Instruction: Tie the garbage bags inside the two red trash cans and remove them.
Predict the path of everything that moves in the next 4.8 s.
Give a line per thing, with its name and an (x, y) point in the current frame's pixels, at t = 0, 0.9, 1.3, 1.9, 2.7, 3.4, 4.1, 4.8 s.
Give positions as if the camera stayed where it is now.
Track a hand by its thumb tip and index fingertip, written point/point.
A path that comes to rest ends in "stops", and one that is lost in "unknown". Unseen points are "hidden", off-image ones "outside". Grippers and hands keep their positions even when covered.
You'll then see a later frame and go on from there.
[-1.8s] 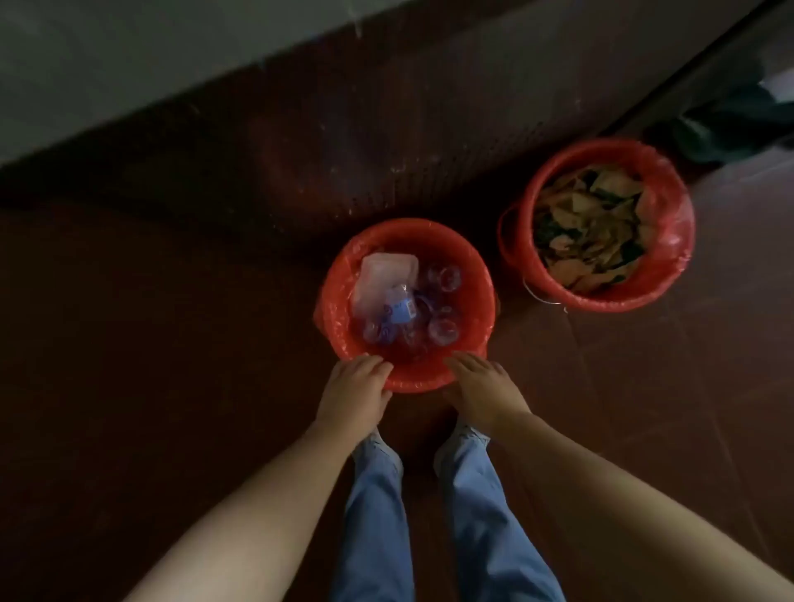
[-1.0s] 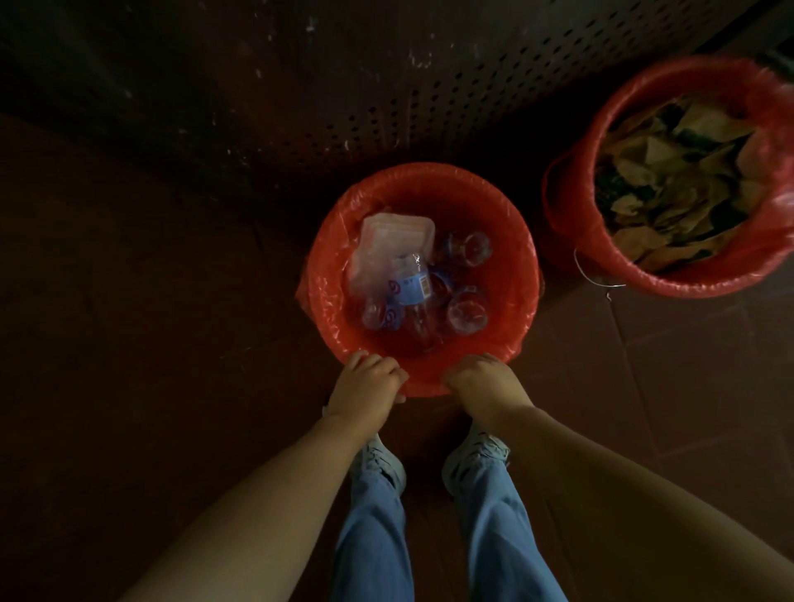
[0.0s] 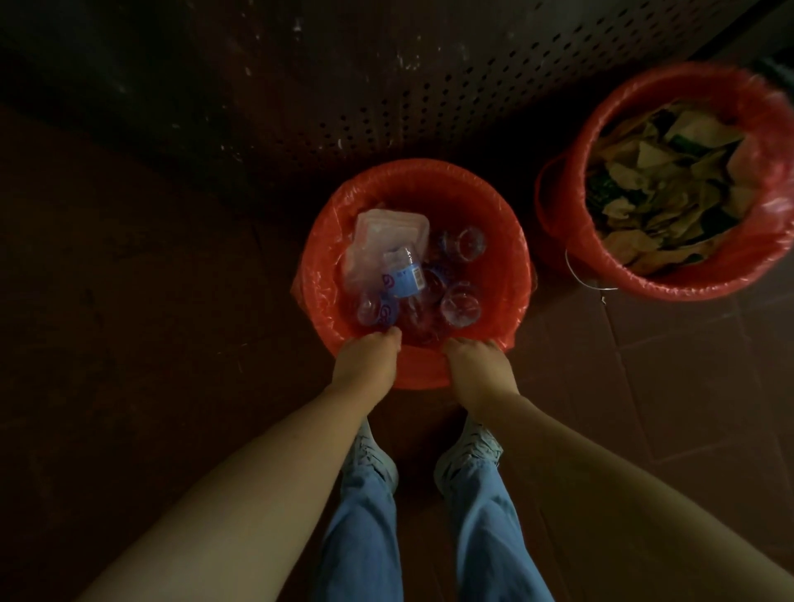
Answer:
red garbage bag with plastic bottles: (416, 267) (413, 262) (412, 256) (421, 248) (403, 260) (373, 270) (380, 287) (373, 299)
left hand: (388, 346)/(396, 344) (399, 331)/(404, 330) (404, 342)/(410, 321) (412, 326)/(414, 320) (362, 324)/(371, 294) (315, 297)/(313, 270) (340, 324)/(358, 318) (301, 324)/(306, 331)
right hand: (452, 356)/(442, 353) (441, 357)/(441, 325) (476, 325)/(466, 303) (455, 337)/(438, 314) (488, 254)/(485, 252) (383, 339)/(375, 341) (437, 299)/(433, 311) (404, 324)/(407, 321)

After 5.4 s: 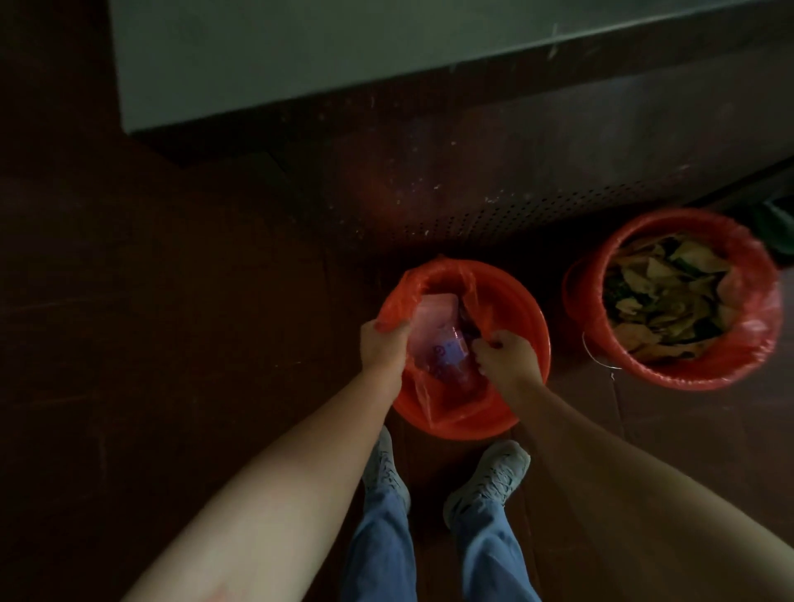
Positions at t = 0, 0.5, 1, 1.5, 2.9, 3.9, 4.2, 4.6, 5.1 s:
left hand: (412, 322)/(408, 328) (434, 350)/(452, 347) (475, 366)/(472, 367) (446, 366)/(447, 365) (423, 348)/(435, 348) (416, 308)/(415, 318) (426, 353)/(443, 345) (462, 363)/(456, 365) (422, 349)/(409, 347)
right hand: (478, 342)/(478, 350) (491, 363)/(471, 346) (476, 376)/(449, 339) (468, 365)/(473, 366) (479, 359)/(474, 357) (521, 351)/(509, 364) (498, 350)/(477, 332) (465, 379)/(436, 351) (470, 366)/(475, 372)

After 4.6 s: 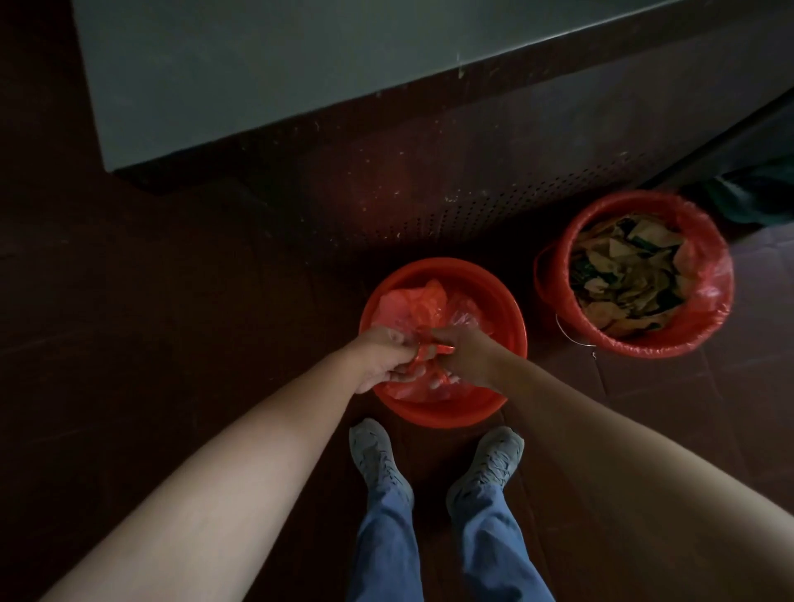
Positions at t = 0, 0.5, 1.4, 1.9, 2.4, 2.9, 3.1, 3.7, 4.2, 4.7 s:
red garbage bag with cardboard scraps: (641, 274) (641, 274) (641, 274) (641, 274) (641, 274) (641, 274) (641, 274) (641, 274) (639, 281) (647, 291)
left hand: (436, 351)/(432, 354) (401, 343)/(389, 343) (389, 335)/(390, 344) (387, 331)/(386, 338) (425, 330)/(422, 316) (559, 331)/(556, 329) (645, 325)/(633, 320) (648, 351)/(645, 329) (626, 345)/(620, 348) (643, 361)/(632, 342)
right hand: (442, 366)/(413, 343) (446, 354)/(451, 359) (497, 352)/(495, 359) (496, 331)/(494, 345) (527, 342)/(517, 351) (696, 350)/(678, 361) (791, 354)/(779, 368) (702, 361)/(687, 345) (666, 358)/(654, 352) (679, 354)/(668, 351)

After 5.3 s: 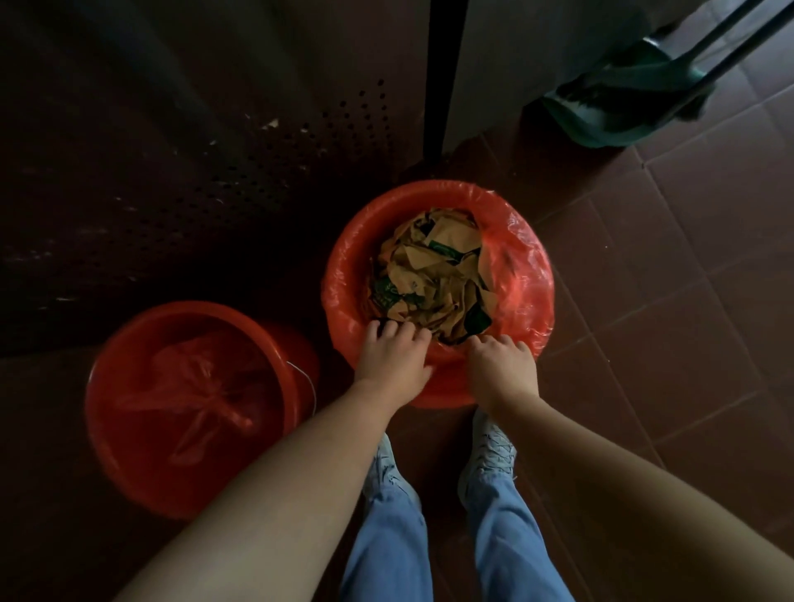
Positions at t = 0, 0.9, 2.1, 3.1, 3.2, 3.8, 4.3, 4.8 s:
red garbage bag with cardboard scraps: (437, 281) (452, 264) (430, 274) (427, 279) (427, 277) (434, 271) (470, 270) (452, 290)
left hand: (430, 358)/(420, 334) (400, 328)/(402, 324) (365, 346)/(353, 322) (346, 316)/(309, 297) (353, 317)/(326, 296) (379, 256)/(395, 265) (408, 298)/(420, 286) (420, 306)/(412, 310)
right hand: (476, 356)/(471, 350) (508, 346)/(491, 336) (444, 280)/(430, 284) (434, 381)/(408, 356) (429, 369)/(403, 346) (454, 250)/(447, 270) (480, 289)/(432, 265) (434, 312)/(407, 304)

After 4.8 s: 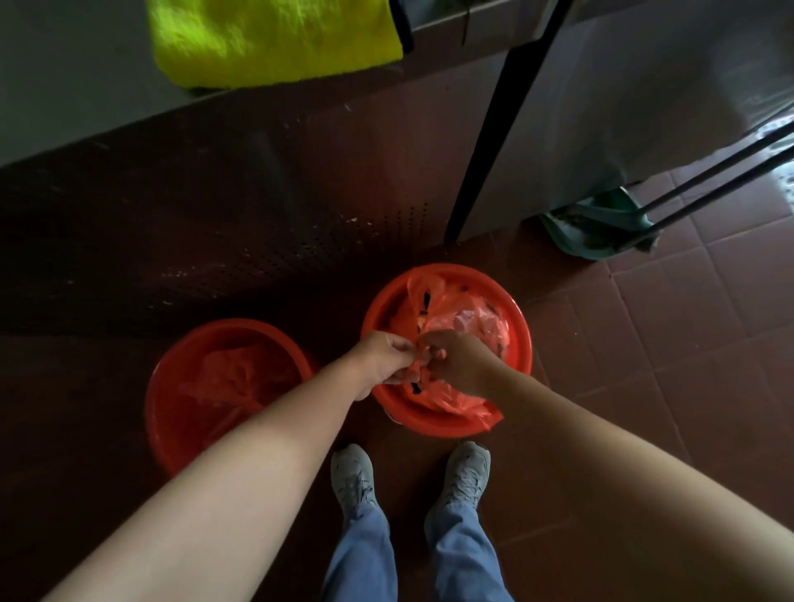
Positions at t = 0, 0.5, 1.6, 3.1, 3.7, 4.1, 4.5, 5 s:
red garbage bag with cardboard scraps: (452, 348) (452, 338) (449, 337) (450, 336) (443, 336) (445, 338) (436, 359) (292, 387)
left hand: (431, 354)/(425, 356) (376, 333)/(365, 338) (395, 319)/(405, 318) (365, 320)/(363, 323) (386, 333)/(389, 338) (429, 350)/(433, 354) (342, 371)/(350, 382) (145, 451)/(173, 436)
right hand: (438, 360)/(421, 351) (456, 342)/(462, 352) (478, 322)/(471, 323) (498, 344)/(512, 336) (476, 325)/(469, 331) (423, 334)/(430, 339) (450, 291)/(452, 302) (353, 302)/(350, 324)

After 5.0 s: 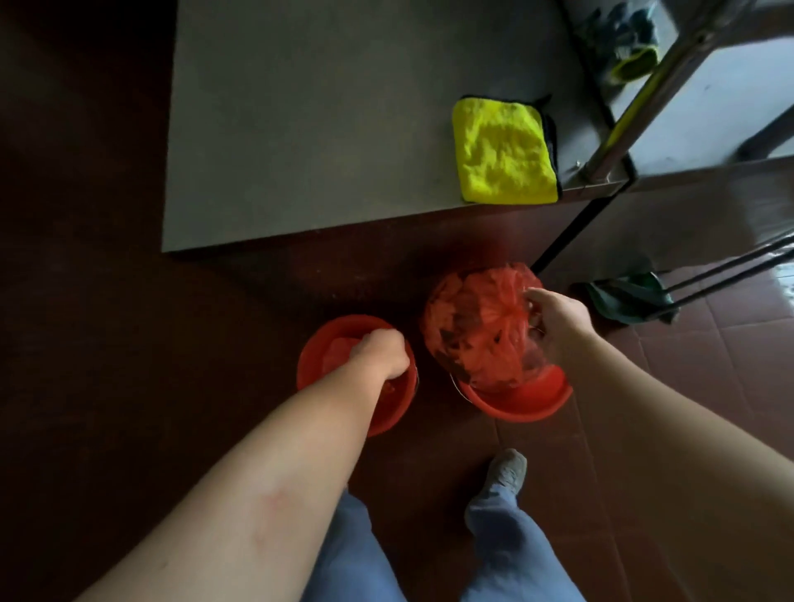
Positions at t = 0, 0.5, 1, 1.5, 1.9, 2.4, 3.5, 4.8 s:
red garbage bag with plastic bottles: (345, 362) (345, 362) (345, 362) (345, 362) (345, 362) (345, 362) (359, 375) (363, 384)
red garbage bag with cardboard scraps: (488, 328) (425, 373) (416, 439) (394, 470) (398, 458) (406, 439) (408, 438) (415, 454)
left hand: (397, 352)/(399, 352) (306, 344)/(320, 343) (298, 378)/(307, 371) (315, 390)/(326, 372) (339, 375)/(348, 363) (337, 361)/(345, 344) (348, 343)/(350, 343) (368, 365)/(369, 362)
right hand: (522, 296)/(526, 302) (487, 347)/(475, 350) (445, 439)/(436, 437) (420, 487)/(423, 487) (412, 467)/(401, 464) (389, 430)/(409, 427) (393, 428)/(404, 426) (412, 467)/(422, 463)

